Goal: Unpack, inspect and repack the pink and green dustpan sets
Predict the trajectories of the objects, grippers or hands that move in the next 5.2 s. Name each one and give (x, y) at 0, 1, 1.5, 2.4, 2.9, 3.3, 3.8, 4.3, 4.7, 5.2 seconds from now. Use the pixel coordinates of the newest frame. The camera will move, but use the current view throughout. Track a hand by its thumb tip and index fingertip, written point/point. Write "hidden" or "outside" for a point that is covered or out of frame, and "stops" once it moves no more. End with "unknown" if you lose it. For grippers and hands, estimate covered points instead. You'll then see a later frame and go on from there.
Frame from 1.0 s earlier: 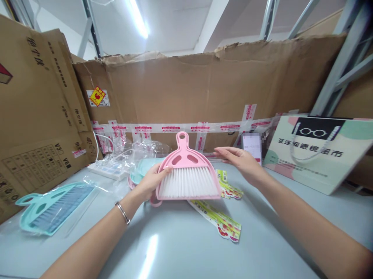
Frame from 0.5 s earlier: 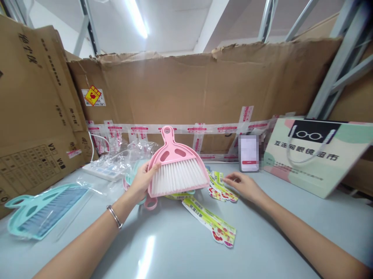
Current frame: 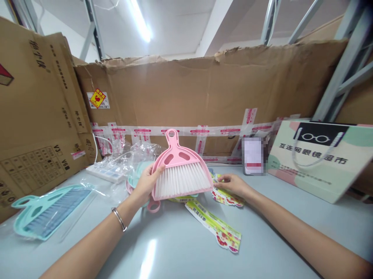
pink dustpan and brush set: (180, 170) (180, 170) (183, 169) (200, 176) (192, 186) (188, 194) (188, 190) (192, 180) (191, 184) (183, 183)
yellow-green label card: (225, 193) (184, 177) (189, 179) (205, 183) (199, 192) (191, 198) (193, 194) (199, 188) (202, 202) (189, 197)
clear plastic bag: (143, 154) (143, 154) (143, 154) (143, 154) (145, 149) (164, 151) (175, 154) (175, 153) (182, 171) (178, 163)
left hand: (165, 165)/(167, 162) (167, 165)/(169, 164) (177, 175)/(170, 163) (158, 167)/(151, 167) (142, 156)/(145, 156) (171, 168)/(170, 174) (172, 177)/(174, 180) (158, 169)/(146, 156) (181, 186)/(181, 180) (176, 191)/(172, 181)
right hand: (213, 184)/(217, 184) (193, 174)/(197, 180) (197, 175)/(204, 184) (205, 185)/(206, 177) (198, 190)/(197, 186) (194, 195)/(194, 187) (194, 191)/(194, 183) (199, 187)/(201, 179) (197, 192)/(200, 184) (208, 178)/(212, 181)

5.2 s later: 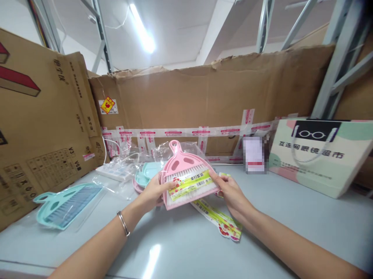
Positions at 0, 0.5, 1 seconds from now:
clear plastic bag: (181, 156) (183, 163) (182, 161)
right hand: (209, 173)/(213, 177) (202, 181)/(198, 183) (204, 179)/(199, 175)

